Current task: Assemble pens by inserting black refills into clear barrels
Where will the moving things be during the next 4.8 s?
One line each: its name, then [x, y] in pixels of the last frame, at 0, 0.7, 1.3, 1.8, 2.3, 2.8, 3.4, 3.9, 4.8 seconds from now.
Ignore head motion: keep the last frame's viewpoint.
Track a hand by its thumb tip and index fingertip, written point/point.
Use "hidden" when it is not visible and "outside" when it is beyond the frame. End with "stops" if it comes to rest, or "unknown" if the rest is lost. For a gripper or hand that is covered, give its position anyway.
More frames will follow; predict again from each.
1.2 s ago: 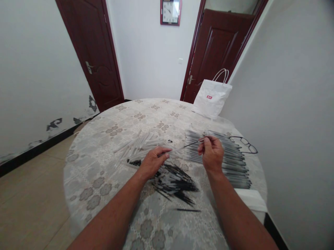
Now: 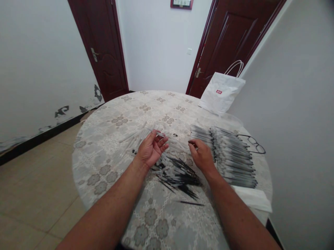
clear pen barrel: [160, 135] [154, 134] [156, 134] [163, 139] [164, 139] [165, 140] [166, 141] stops
small black pen tip: [174, 134] [175, 133] [178, 138] [178, 142] [177, 143] [178, 143] [178, 145] hidden hidden
left hand: [156, 131]/[160, 133] [156, 132]/[158, 134] [160, 133]/[161, 136] [168, 139]/[167, 138] [168, 139]/[168, 138] [171, 141]/[171, 140] [172, 142]/[172, 141] stops
right hand: [189, 145]/[188, 144] [177, 136]/[176, 135] [180, 140]/[178, 138] [180, 145]/[180, 144] [179, 146]/[179, 144] [180, 146]/[180, 145] [181, 148]/[179, 148] [180, 148]/[180, 149] [181, 148]/[180, 155]

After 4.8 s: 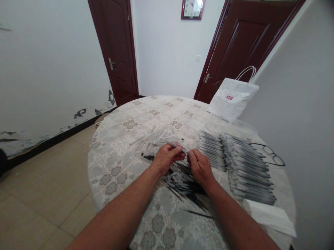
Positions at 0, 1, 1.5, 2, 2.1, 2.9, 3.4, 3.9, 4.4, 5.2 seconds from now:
clear pen barrel: [177, 147] [180, 146] [202, 138] [201, 139] [201, 140] [189, 145] [183, 146] [178, 145] [179, 147] [210, 133]
clear pen cap: hidden hidden hidden [180, 151] [178, 150] [171, 139] [171, 140] [168, 137] [172, 140] hidden
left hand: [182, 148]/[181, 148] [185, 150]/[185, 151] [183, 160]/[182, 160] [179, 158]/[180, 156] [179, 153]/[180, 151] [169, 138]/[168, 137] [170, 138]/[169, 137] [167, 136]/[167, 136] [174, 140]/[173, 138] [171, 136]/[171, 137]
right hand: [191, 154]/[190, 161] [194, 153]/[191, 151] [215, 145]/[212, 141] unknown

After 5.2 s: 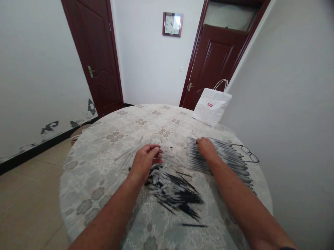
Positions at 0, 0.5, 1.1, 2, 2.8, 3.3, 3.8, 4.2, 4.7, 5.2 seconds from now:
clear pen barrel: hidden hidden hidden [177, 155] [170, 163] [173, 168] [160, 158] [159, 157] [162, 159] [163, 160]
black pen refill: [184, 174] [184, 174] [184, 174] [184, 174] hidden hidden [184, 174] [186, 171] [187, 165] [188, 167]
left hand: [159, 148]/[160, 148] [145, 147]/[146, 146] [149, 151]/[150, 149] [152, 154]/[154, 152] [166, 160]/[167, 161] [175, 177]/[177, 172] [162, 156]/[162, 158] [161, 155]/[161, 155] [166, 160]/[165, 158] [166, 160]/[165, 158]
right hand: [199, 143]/[198, 145] [198, 146]/[197, 146] [197, 147]/[195, 146] [184, 160]/[182, 161] [176, 170]/[173, 167] [185, 170]/[183, 169] [188, 174]/[187, 174] [187, 172]/[186, 173] [185, 165]/[186, 165] [181, 168]/[182, 166]

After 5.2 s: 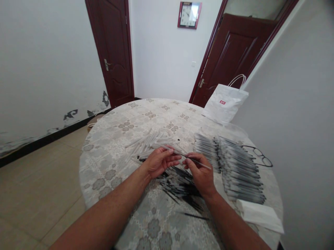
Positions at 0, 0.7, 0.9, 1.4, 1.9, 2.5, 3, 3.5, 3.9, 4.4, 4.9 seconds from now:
clear pen barrel: [170, 151] [168, 148] [170, 150] [163, 143] [156, 141] [155, 141] [166, 148] stops
black pen refill: [195, 160] [186, 154] [182, 154] hidden hidden hidden hidden hidden hidden hidden hidden
small black pen tip: hidden hidden hidden hidden [178, 136] [181, 133] [180, 151] [180, 153] stops
left hand: [173, 151]/[173, 150] [174, 151]/[173, 150] [177, 153]/[176, 152] [165, 142]/[165, 145] [161, 141]/[161, 142] [161, 142]/[160, 141] [171, 150]/[171, 147] [174, 152]/[174, 150] stops
right hand: [188, 160]/[189, 159] [197, 157]/[196, 148] [201, 158]/[195, 145] [196, 152]/[193, 149] [182, 138]/[178, 137] [182, 137]/[181, 134] [181, 154]/[181, 151] [181, 156]/[181, 154] [183, 156]/[181, 158] stops

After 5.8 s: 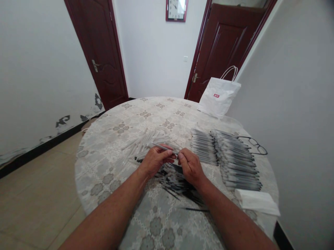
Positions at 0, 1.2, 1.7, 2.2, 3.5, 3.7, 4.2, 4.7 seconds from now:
clear pen barrel: [166, 149] [173, 145] [186, 138] [187, 141] [171, 149] [171, 149] [169, 151] [166, 152]
left hand: [172, 152]/[172, 150] [163, 142]/[164, 141] [164, 149]/[165, 147] unknown
right hand: [181, 155]/[180, 161] [185, 149]/[182, 151] [193, 147]/[191, 143] [193, 147]/[190, 144] [184, 156]/[180, 152] [183, 156]/[180, 152] [179, 159]/[175, 155] [176, 161]/[172, 158]

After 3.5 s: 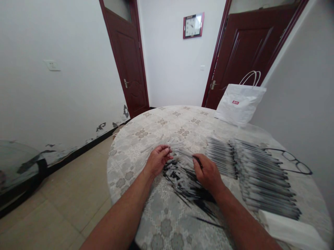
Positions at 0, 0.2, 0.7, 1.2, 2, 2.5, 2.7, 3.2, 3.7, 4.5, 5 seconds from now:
clear pen barrel: [183, 153] [183, 154] [181, 156] [179, 157] [192, 156] [217, 143] [217, 144] hidden hidden hidden hidden
clear pen barrel: hidden hidden hidden hidden hidden hidden hidden hidden hidden [176, 155] [167, 151]
left hand: [170, 150]/[169, 147] [170, 149]/[171, 148] [170, 149]/[173, 148] [170, 148]/[170, 148] [176, 151]/[177, 151] [172, 152]/[174, 153] [171, 151]/[173, 152] [171, 151]/[173, 152] [173, 153]/[175, 154] [176, 153]/[179, 154] [167, 146]/[169, 149]
right hand: [195, 161]/[192, 158] [195, 162]/[192, 158] [190, 164]/[187, 161] [187, 165]/[184, 163] [199, 161]/[199, 161] [223, 148]/[221, 150] [224, 150]/[222, 151] [209, 159]/[208, 158] [197, 165]/[200, 166] [191, 166]/[189, 165] [193, 171]/[194, 173]

